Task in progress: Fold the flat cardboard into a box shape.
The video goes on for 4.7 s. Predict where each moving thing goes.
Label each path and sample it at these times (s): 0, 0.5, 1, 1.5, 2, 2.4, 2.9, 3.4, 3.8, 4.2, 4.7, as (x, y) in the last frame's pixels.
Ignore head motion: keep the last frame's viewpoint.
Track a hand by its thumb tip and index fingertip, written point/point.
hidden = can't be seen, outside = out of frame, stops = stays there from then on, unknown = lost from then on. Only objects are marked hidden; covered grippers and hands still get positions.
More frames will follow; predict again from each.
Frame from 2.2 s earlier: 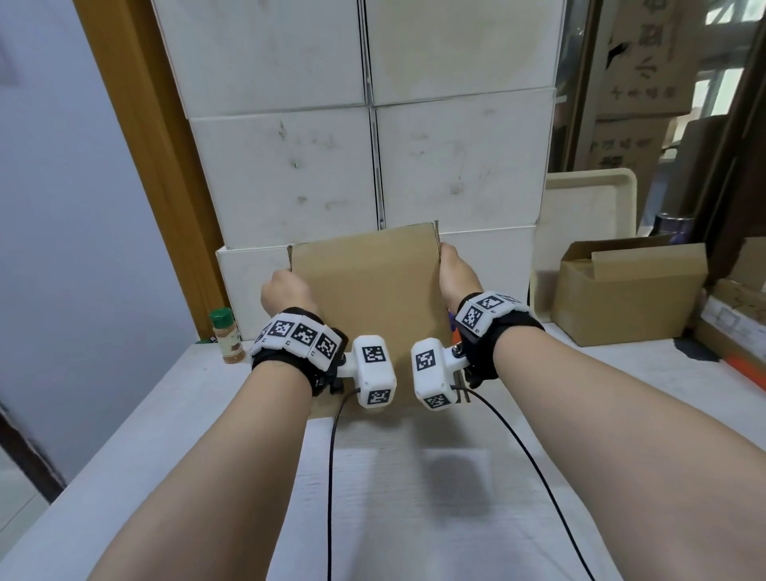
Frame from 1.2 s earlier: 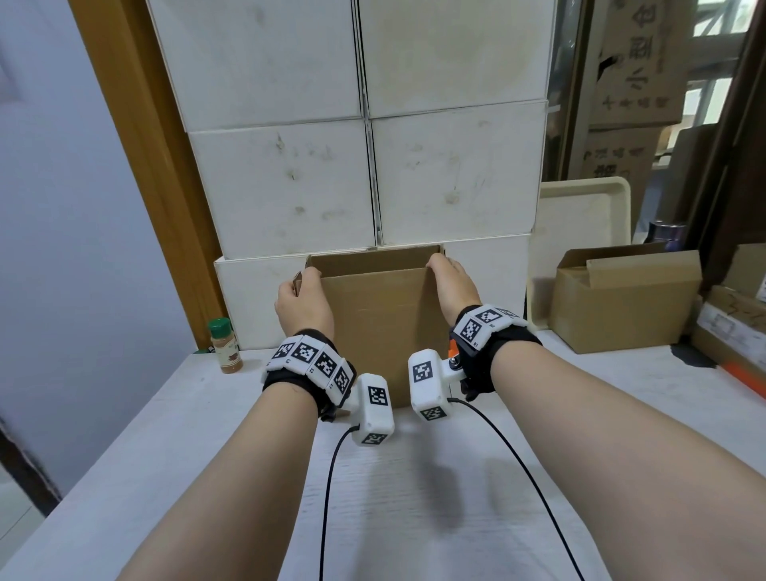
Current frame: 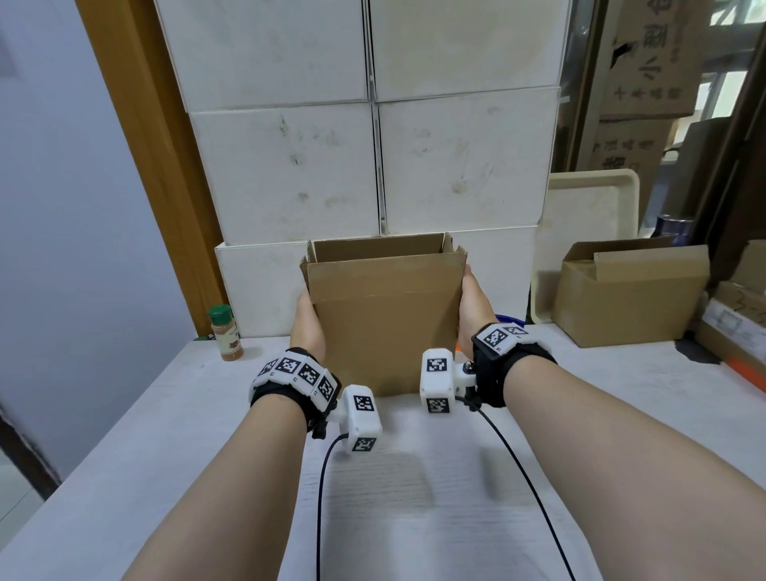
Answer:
brown cardboard box: (387, 319) (386, 319) (387, 317) (378, 312) (374, 267) (381, 290) (375, 277) (382, 306) (381, 327) stops
left hand: (320, 283)/(350, 293) (312, 305)/(331, 312) (311, 328)/(325, 339) (295, 321)/(306, 340) (268, 280)/(308, 301) (274, 271)/(300, 291) (288, 262)/(299, 269) (292, 251)/(308, 267) (304, 268)/(295, 251) (304, 263)/(308, 252) (319, 257)/(329, 258)
right hand: (460, 259)/(433, 278) (450, 287)/(429, 306) (457, 307)/(453, 323) (454, 306)/(444, 324) (458, 274)/(429, 307) (457, 240)/(438, 275) (440, 256)/(434, 282) (449, 247)/(470, 259) (444, 264)/(439, 268) (444, 264)/(439, 271) (436, 261)/(441, 261)

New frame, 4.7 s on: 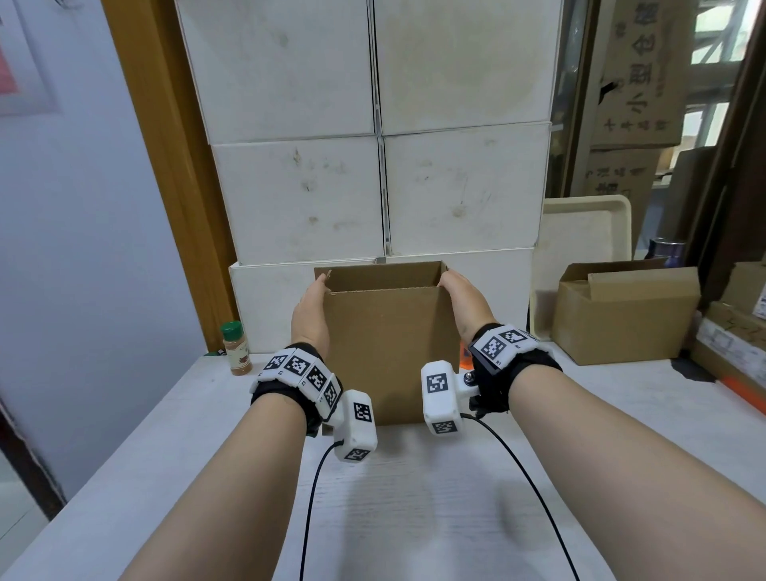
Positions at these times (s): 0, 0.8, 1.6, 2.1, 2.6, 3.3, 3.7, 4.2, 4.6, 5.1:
brown cardboard box: (388, 343) (383, 359) (389, 363) (389, 363) (389, 363) (391, 371) (390, 370) (390, 370) (395, 369) (397, 378)
left hand: (328, 277)/(337, 277) (330, 298)/(349, 310) (332, 300)/(355, 313) (348, 328)/(335, 309) (347, 333)/(317, 302) (351, 333)/(348, 321) (350, 328)/(352, 325) (346, 331)/(350, 325) (349, 329)/(353, 320) (381, 336)/(364, 338)
right hand: (436, 281)/(441, 281) (443, 292)/(440, 307) (438, 303)/(449, 324) (428, 318)/(429, 328) (427, 324)/(445, 296) (423, 323)/(423, 319) (420, 322)/(423, 327) (427, 323)/(424, 316) (428, 323)/(437, 309) (432, 325)/(443, 324)

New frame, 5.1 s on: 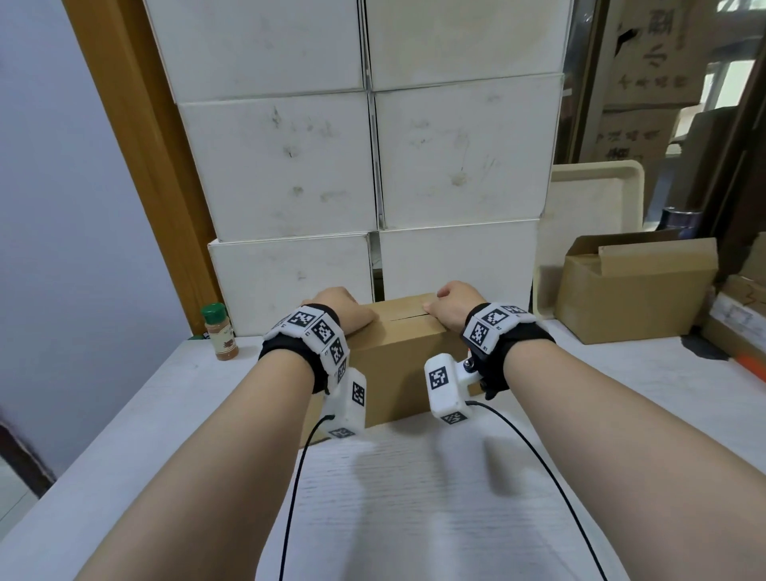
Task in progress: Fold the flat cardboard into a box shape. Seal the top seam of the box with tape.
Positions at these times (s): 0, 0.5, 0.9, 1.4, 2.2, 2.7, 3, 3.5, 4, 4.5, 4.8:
brown cardboard box: (393, 362) (386, 376) (397, 395) (394, 424) (406, 413) (411, 402) (412, 400) (416, 398) (433, 399) stops
blue and orange tape dispenser: (505, 324) (505, 324) (505, 324) (505, 324) (505, 324) (505, 324) (476, 333) (476, 294) (433, 261) (426, 264) (421, 267)
left hand: (374, 317)/(356, 320) (373, 324)/(366, 319) (379, 345)/(372, 350) (414, 339)/(392, 321) (427, 332)/(428, 311) (428, 328)/(429, 309) (429, 327)/(430, 308) (430, 325)/(430, 307) (430, 325)/(421, 302) (432, 324)/(416, 299) (411, 318)/(406, 299)
right hand: (430, 305)/(442, 303) (435, 305)/(443, 313) (436, 299)/(431, 295) (405, 317)/(395, 313) (465, 302)/(452, 304) (496, 327)/(501, 308) (479, 349)/(496, 342) (502, 298)/(492, 299) (461, 261)/(427, 241) (454, 261)/(422, 240) (448, 263)/(417, 243)

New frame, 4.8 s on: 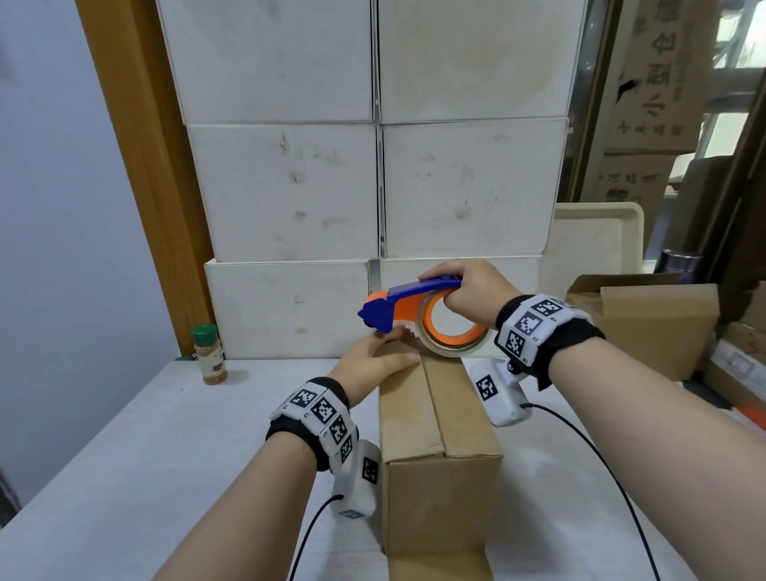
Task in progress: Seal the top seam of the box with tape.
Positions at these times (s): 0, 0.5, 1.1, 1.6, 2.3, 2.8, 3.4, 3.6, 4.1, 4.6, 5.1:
brown cardboard box: (437, 452) (430, 452) (430, 452) (430, 452) (430, 452) (443, 454) (441, 463) (441, 469) stops
blue and orange tape dispenser: (429, 313) (424, 319) (427, 326) (422, 321) (424, 323) (438, 323) (442, 327) (444, 331) (441, 334) (443, 331) (457, 334)
left hand: (410, 353)/(405, 332) (367, 339)/(378, 336) (365, 347)/(378, 339) (357, 355)/(369, 355) (361, 344)/(378, 350) (371, 348)/(384, 361) (380, 354)/(388, 367) (382, 355)/(394, 369) (389, 358)/(385, 357) (414, 369)/(408, 357) (412, 371)/(408, 359)

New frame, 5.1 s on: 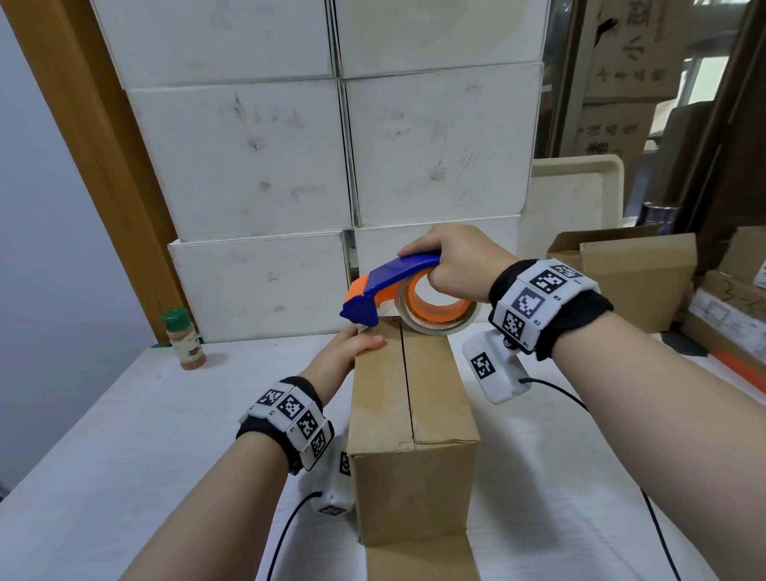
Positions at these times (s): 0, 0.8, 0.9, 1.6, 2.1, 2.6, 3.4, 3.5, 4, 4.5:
brown cardboard box: (410, 441) (415, 443) (414, 443) (403, 444) (368, 447) (365, 451) (366, 450) (367, 450) (376, 444) (372, 444)
blue and orange tape dispenser: (412, 292) (454, 303) (452, 303) (440, 303) (413, 304) (414, 305) (460, 313) (460, 315) (463, 314) (458, 318)
left hand: (388, 340)/(387, 329) (387, 340)/(387, 329) (390, 342)/(391, 328) (356, 311)/(372, 320) (375, 333)/(367, 322) (384, 346)/(364, 319) (381, 342)/(356, 318) (381, 343)/(356, 316) (384, 317)/(372, 288) (403, 339)/(388, 308)
right hand: (434, 269)/(397, 252) (479, 281)/(441, 263) (476, 280)/(438, 264) (471, 282)/(430, 262) (439, 284)/(405, 262) (441, 286)/(407, 262) (492, 295)/(453, 274) (494, 299)/(455, 276) (495, 296)/(458, 273) (495, 304)/(456, 278)

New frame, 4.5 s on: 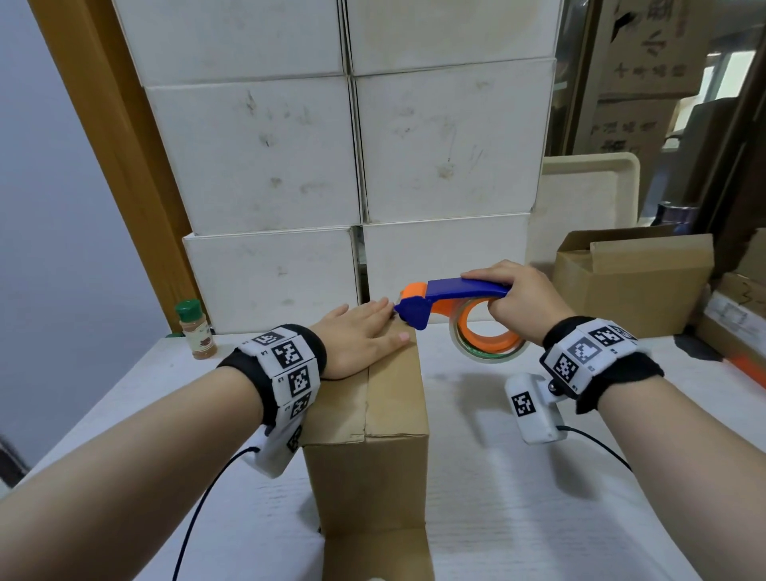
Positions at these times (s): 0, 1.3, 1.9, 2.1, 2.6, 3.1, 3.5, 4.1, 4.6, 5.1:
blue and orange tape dispenser: (462, 315) (459, 292) (459, 295) (442, 290) (465, 298) (475, 317) (475, 328) (435, 363) (452, 333) (469, 361)
right hand: (500, 302)/(462, 275) (471, 253)/(435, 259) (468, 264)/(445, 270) (448, 258)/(436, 265) (482, 270)/(448, 276) (504, 292)/(455, 280) (499, 317)/(462, 300) (430, 343)/(435, 338) (474, 331)/(484, 330) (465, 370)/(485, 356)

